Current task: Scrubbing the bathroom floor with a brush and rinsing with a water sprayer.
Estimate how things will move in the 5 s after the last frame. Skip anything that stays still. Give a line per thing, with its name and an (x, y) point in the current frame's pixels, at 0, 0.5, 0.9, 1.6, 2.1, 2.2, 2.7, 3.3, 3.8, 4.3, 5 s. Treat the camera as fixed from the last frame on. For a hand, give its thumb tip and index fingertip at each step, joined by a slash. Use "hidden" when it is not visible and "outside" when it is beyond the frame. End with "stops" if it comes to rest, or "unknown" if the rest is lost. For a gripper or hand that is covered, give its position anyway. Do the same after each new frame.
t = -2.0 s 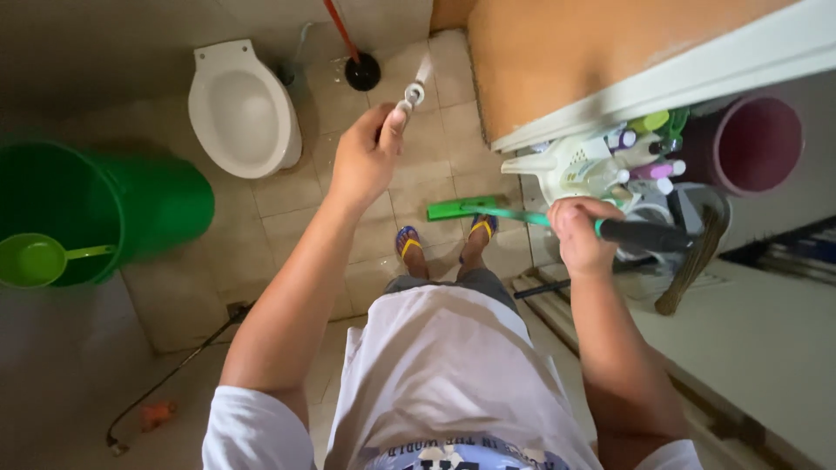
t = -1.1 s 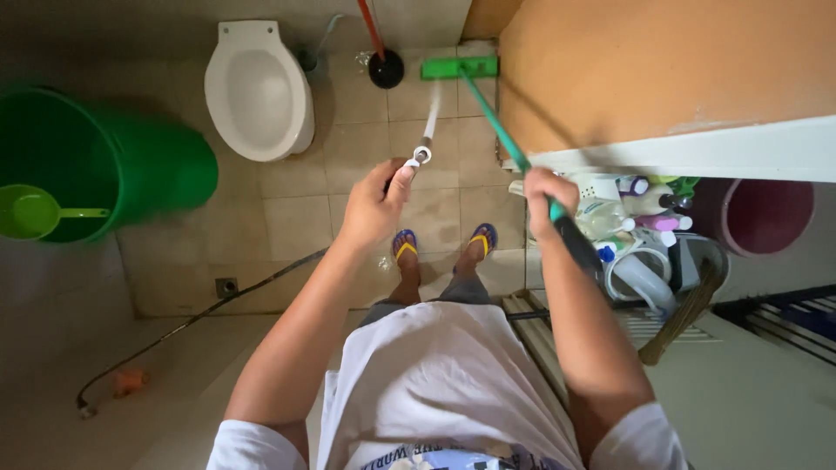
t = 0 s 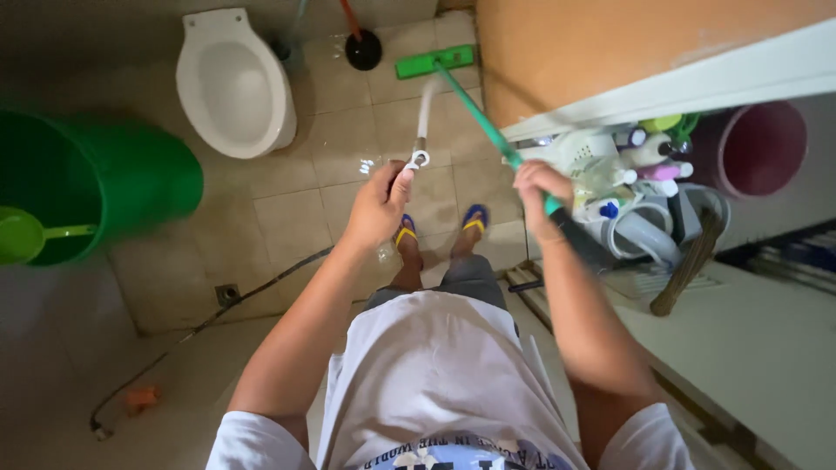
green long-handled floor brush: (490, 131) (509, 160) (533, 193) (463, 344) (537, 358) (549, 347) (499, 315) (484, 413) (523, 388) (460, 411) (488, 202)
chrome water sprayer with black hose: (413, 164) (428, 169) (430, 113) (424, 180) (408, 149) (399, 150) (380, 173) (433, 217) (452, 239) (450, 237) (337, 133)
left hand: (409, 173)/(409, 172) (427, 177)/(422, 177) (425, 117)/(422, 133) (417, 181)/(405, 193) (399, 149)/(389, 167) (392, 151)/(378, 168) (374, 171)/(365, 190) (419, 210)/(410, 225) (443, 230)/(432, 245) (438, 234)/(432, 244) (328, 138)/(340, 148)
right hand: (524, 183)/(530, 193) (501, 219)/(514, 226) (544, 228)/(546, 232) (473, 402)/(465, 415) (614, 455)/(578, 457) (616, 432)/(591, 432) (493, 364)/(480, 370) outside (547, 444)/(526, 450) outside (518, 247)/(523, 246)

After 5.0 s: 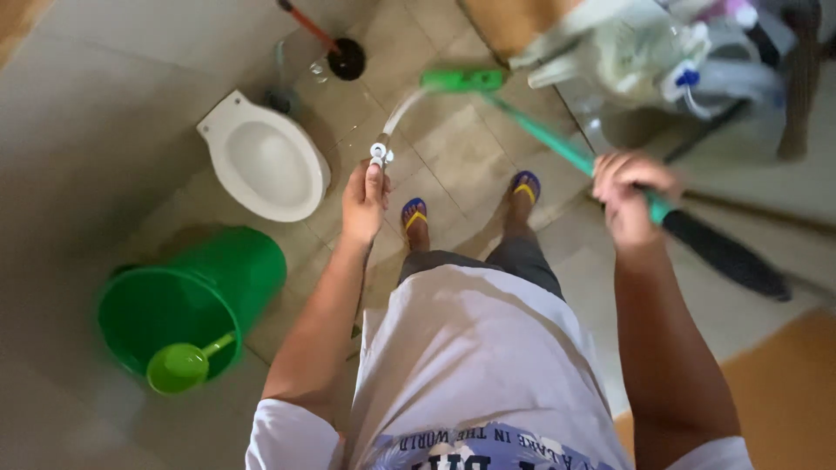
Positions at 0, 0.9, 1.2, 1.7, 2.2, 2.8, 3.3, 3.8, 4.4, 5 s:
green long-handled floor brush: (568, 151) (672, 81) (645, 74) (599, 100) (560, 120) (628, 138) (648, 113) (693, 62) (699, 60) (688, 66)
chrome water sprayer with black hose: (378, 158) (537, 160) (532, 169) (526, 173) (515, 188) (531, 146) (545, 103) (569, 77) (567, 88) (554, 99)
left hand: (374, 167)/(386, 168) (541, 166)/(528, 161) (537, 174)/(524, 170) (534, 178)/(520, 174) (523, 195)/(511, 191) (536, 153)/(521, 146) (555, 107)/(538, 105) (581, 81)/(559, 82) (578, 96)/(558, 95) (564, 105)/(548, 110)
right hand: (626, 182)/(629, 177) outside/(834, 93) (796, 73)/(790, 71) (754, 91)/(756, 88) (727, 95)/(713, 96) outside outside outside outside outside

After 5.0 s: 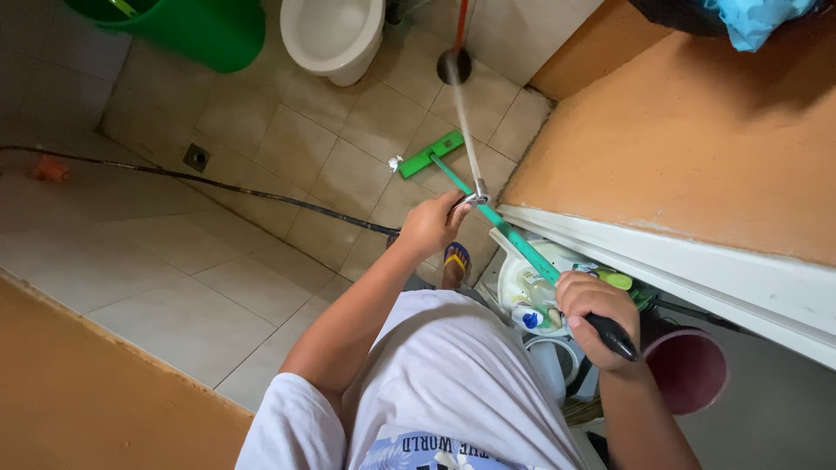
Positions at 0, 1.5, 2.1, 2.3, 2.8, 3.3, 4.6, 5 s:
green long-handled floor brush: (515, 239) (511, 240) (516, 244) (516, 244) (516, 245) (517, 245) (531, 243) (536, 242)
chrome water sprayer with black hose: (472, 200) (449, 200) (448, 206) (444, 204) (441, 207) (430, 207) (475, 230) (482, 233)
left hand: (470, 207)/(463, 201) (448, 209)/(443, 200) (447, 215)/(441, 206) (443, 212)/(436, 201) (441, 215)/(435, 207) (431, 214)/(423, 207) (473, 238)/(471, 225) (479, 239)/(480, 228)
right hand: (567, 320)/(576, 324) (565, 323)/(575, 325) (567, 325)/(579, 329) (568, 326)/(578, 330) (570, 329)/(581, 331) (572, 330)/(583, 332) (590, 330)/(599, 330) (592, 330)/(603, 331)

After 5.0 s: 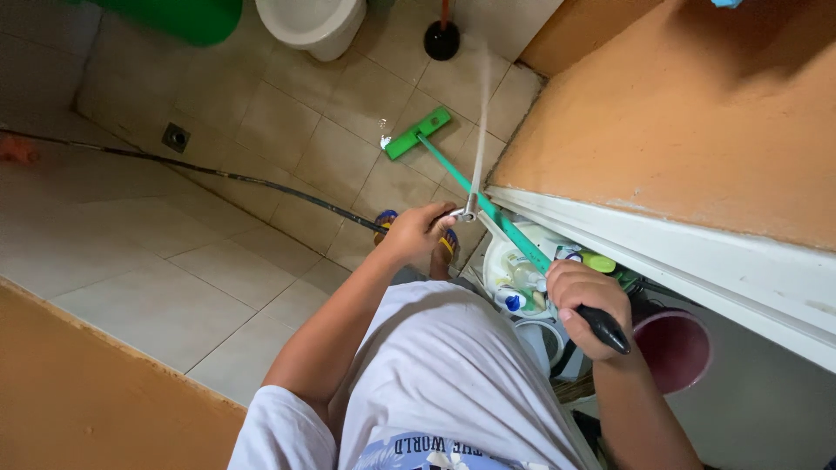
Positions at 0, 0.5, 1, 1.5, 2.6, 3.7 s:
green long-handled floor brush: (504, 223) (501, 225) (497, 226) (497, 226) (492, 218) (396, 203)
chrome water sprayer with black hose: (458, 214) (467, 213) (461, 217) (456, 203) (439, 201) (329, 288)
left hand: (455, 221)/(457, 209) (457, 219)/(462, 210) (452, 223)/(461, 218) (445, 209)/(452, 202) (433, 207)/(435, 198) (328, 294)/(326, 287)
right hand: (558, 313)/(569, 314) (557, 314)/(567, 316) (556, 313)/(566, 318) (559, 315)/(570, 319) (565, 309)/(572, 310) (508, 231)/(503, 223)

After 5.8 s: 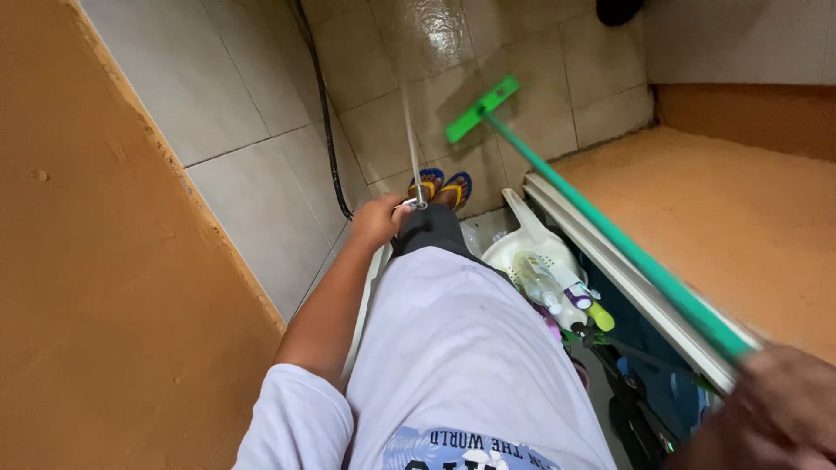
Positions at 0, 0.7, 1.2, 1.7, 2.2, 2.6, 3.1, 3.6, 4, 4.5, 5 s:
green long-handled floor brush: (620, 244) (454, 150) (493, 133) (535, 64) outside outside outside outside outside outside outside
chrome water sprayer with black hose: (413, 204) (422, 183) (442, 165) (452, 107) (404, 7) outside outside outside (334, 2) (388, 73) (346, 76)
left hand: (409, 208)/(404, 200) (416, 192)/(413, 178) (439, 172)/(436, 158) (445, 116)/(446, 100) (397, 8)/outside outside outside outside (331, 7)/(324, 5) (391, 73)/(378, 75) (349, 80)/(339, 73)
right hand: outside (504, 271)/(503, 264) (523, 260)/(523, 256) (559, 224)/(559, 217) (522, 143)/(521, 129) (544, 145)/(543, 131) outside outside outside outside outside

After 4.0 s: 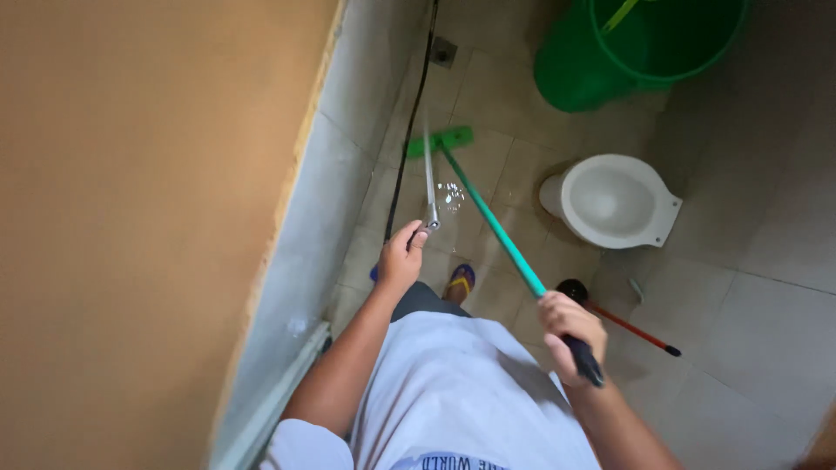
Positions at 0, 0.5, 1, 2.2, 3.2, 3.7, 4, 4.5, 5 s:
green long-handled floor brush: (507, 243) (531, 201) (525, 221) (485, 197) (461, 233) (580, 186) (637, 254) (560, 242) (573, 234)
chrome water sprayer with black hose: (426, 228) (426, 281) (407, 282) (394, 243) (353, 304) (392, 331) (418, 318) (427, 295) (471, 283)
left hand: (423, 232)/(418, 222) (428, 285)/(419, 275) (407, 288)/(403, 274) (393, 250)/(392, 230) (350, 308)/(347, 295) (388, 337)/(385, 325) (414, 325)/(411, 316) (426, 300)/(424, 286) (466, 289)/(466, 275)
right hand: (548, 329)/(556, 329) (599, 268)/(601, 268) (568, 286)/(573, 288) (502, 282)/(509, 279) (497, 316)/(508, 320) (699, 210)/(686, 227) outside/(792, 356) (597, 302)/(599, 304) (566, 308)/(579, 310)

